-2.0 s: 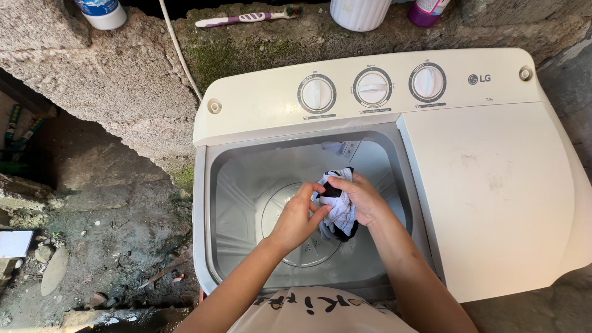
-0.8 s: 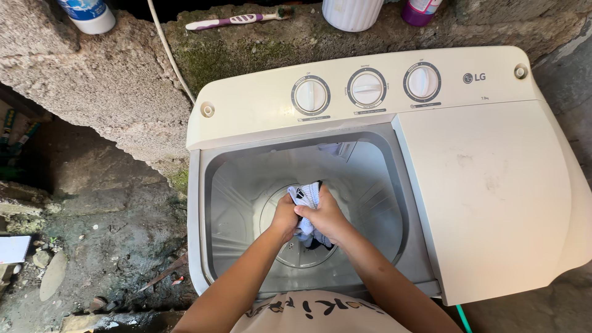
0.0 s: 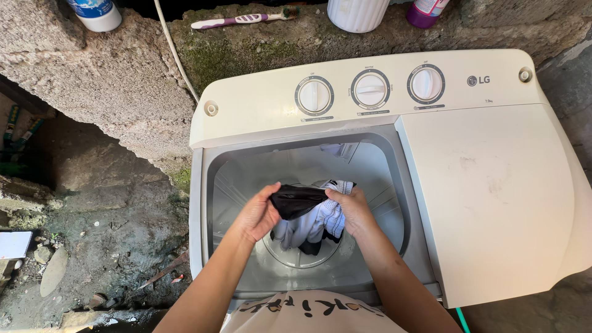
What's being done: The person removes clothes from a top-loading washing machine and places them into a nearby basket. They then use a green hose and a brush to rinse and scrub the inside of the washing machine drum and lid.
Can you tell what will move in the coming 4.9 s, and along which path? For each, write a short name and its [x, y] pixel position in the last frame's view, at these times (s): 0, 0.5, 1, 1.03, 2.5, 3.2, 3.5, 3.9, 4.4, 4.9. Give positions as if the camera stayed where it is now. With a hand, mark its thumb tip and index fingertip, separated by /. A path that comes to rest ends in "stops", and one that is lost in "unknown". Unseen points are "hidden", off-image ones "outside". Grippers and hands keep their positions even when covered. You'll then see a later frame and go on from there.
lavender and black shorts: [311, 213] [315, 201] [316, 212] [317, 212] outside outside [408, 303] [426, 306] outside outside
left hand: [280, 189]/[288, 190] [252, 171]/[262, 175] [302, 206]/[307, 209] [300, 203]/[305, 205] outside outside [443, 319]/[450, 323] [470, 312]/[465, 322] outside outside
right hand: [328, 192]/[328, 188] [339, 184]/[340, 178] [314, 212]/[317, 198] [313, 212]/[317, 198] unknown

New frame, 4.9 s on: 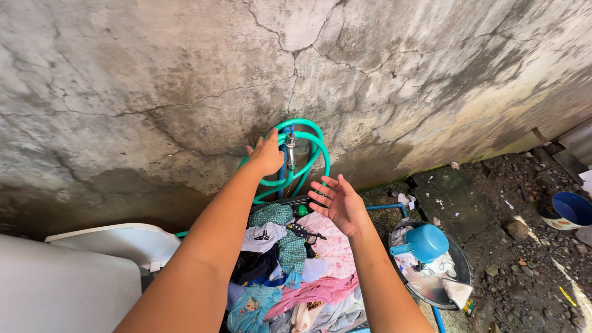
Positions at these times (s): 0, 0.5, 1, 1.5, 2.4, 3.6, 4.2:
green garden hose with spray nozzle: [306, 209] [310, 202] [324, 176] [243, 204] outside [240, 227] [242, 227]
left hand: [282, 153]/[273, 127] [285, 135]/[276, 139] [167, 71]/[175, 92] outside outside [233, 254]/[230, 238] [234, 252]/[231, 234]
right hand: [341, 175]/[322, 179] [335, 148]/[317, 154] [360, 156]/[334, 174] [233, 237]/[222, 236] outside [295, 138]/[307, 144] [304, 144]/[315, 144]

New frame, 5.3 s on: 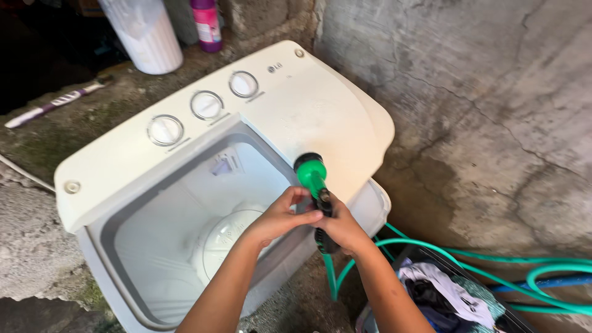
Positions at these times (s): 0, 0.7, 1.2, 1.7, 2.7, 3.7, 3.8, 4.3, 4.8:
green garden hose with spray nozzle: [315, 183] [333, 141] [334, 129] [264, 159] [207, 209] [208, 248] [208, 248] [202, 262] [187, 276]
left hand: [318, 214]/[311, 195] [332, 168]/[324, 142] [290, 121]/[272, 104] [249, 165]/[233, 138] [154, 254]/[135, 234] [148, 318]/[138, 306] [153, 327]/[134, 313] [149, 311]/[139, 302] [136, 314]/[146, 285]
right hand: [309, 219]/[311, 200] [327, 166]/[323, 154] [334, 152]/[326, 143] [280, 180]/[272, 177] [226, 227]/[218, 226] [233, 256]/[225, 262] [235, 255]/[226, 261] [228, 272]/[220, 272] [209, 300]/[205, 293]

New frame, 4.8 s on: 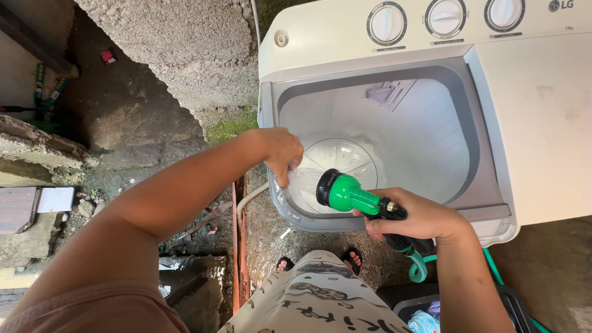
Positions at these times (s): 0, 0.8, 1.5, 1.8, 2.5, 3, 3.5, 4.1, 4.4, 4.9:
green garden hose with spray nozzle: [352, 195] [337, 220] [338, 211] [317, 231] [240, 298] [254, 306] [252, 301] [202, 310] outside outside
green scrub brush: hidden outside outside outside outside outside outside outside outside [135, 330]
left hand: [279, 188]/[289, 169] [284, 147]/[261, 119] [272, 165]/[268, 156] [251, 180]/[253, 175] [200, 305]/[219, 289] [260, 308]/[232, 307] [256, 305]/[232, 297] [183, 306]/[206, 298] [145, 328]/outside [165, 313]/[157, 328]
right hand: [367, 230]/[357, 219] [347, 257]/[341, 240] [348, 249]/[340, 231] [333, 269]/[323, 253] [255, 325]/[251, 297] [232, 276]/[232, 278] [224, 272]/[235, 269] outside/[202, 294] outside/[173, 321] outside/[157, 331]

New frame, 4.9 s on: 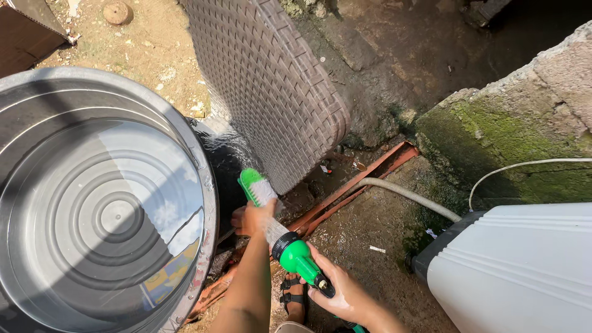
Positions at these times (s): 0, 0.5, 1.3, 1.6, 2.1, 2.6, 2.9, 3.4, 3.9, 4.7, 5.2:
green garden hose with spray nozzle: [301, 261] outside hidden hidden hidden hidden hidden hidden hidden hidden hidden
green scrub brush: [257, 190] [403, 239] outside outside outside outside outside outside outside outside outside
left hand: [275, 202]/[254, 200] [384, 233]/[373, 216] outside outside outside outside outside outside outside outside outside
right hand: [311, 291]/[309, 242] outside/[484, 320] unknown

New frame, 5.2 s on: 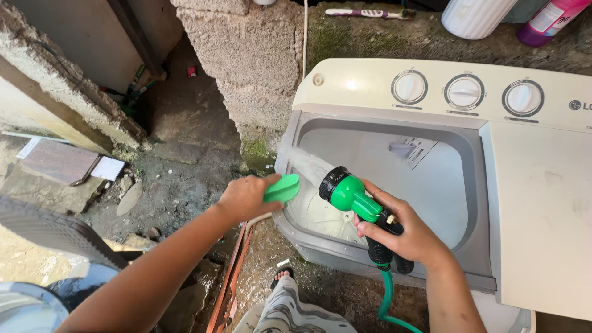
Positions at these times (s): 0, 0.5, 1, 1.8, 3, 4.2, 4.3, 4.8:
green garden hose with spray nozzle: [353, 197] [353, 225] [373, 232] [371, 239] [360, 227] outside outside outside
green scrub brush: [280, 190] [269, 202] [286, 210] [283, 196] [274, 148] [304, 244] [291, 239] [441, 286]
left hand: [280, 209]/[279, 175] [281, 217]/[266, 186] [280, 222]/[287, 192] [281, 212]/[277, 183] [286, 146]/[266, 146] [300, 262]/[294, 234] [289, 260]/[285, 230] [439, 310]/[422, 271]
right hand: [358, 228]/[353, 181] [362, 259]/[356, 207] [379, 265]/[380, 215] [381, 276]/[377, 219] [349, 257]/[377, 208] outside/[408, 315] outside outside

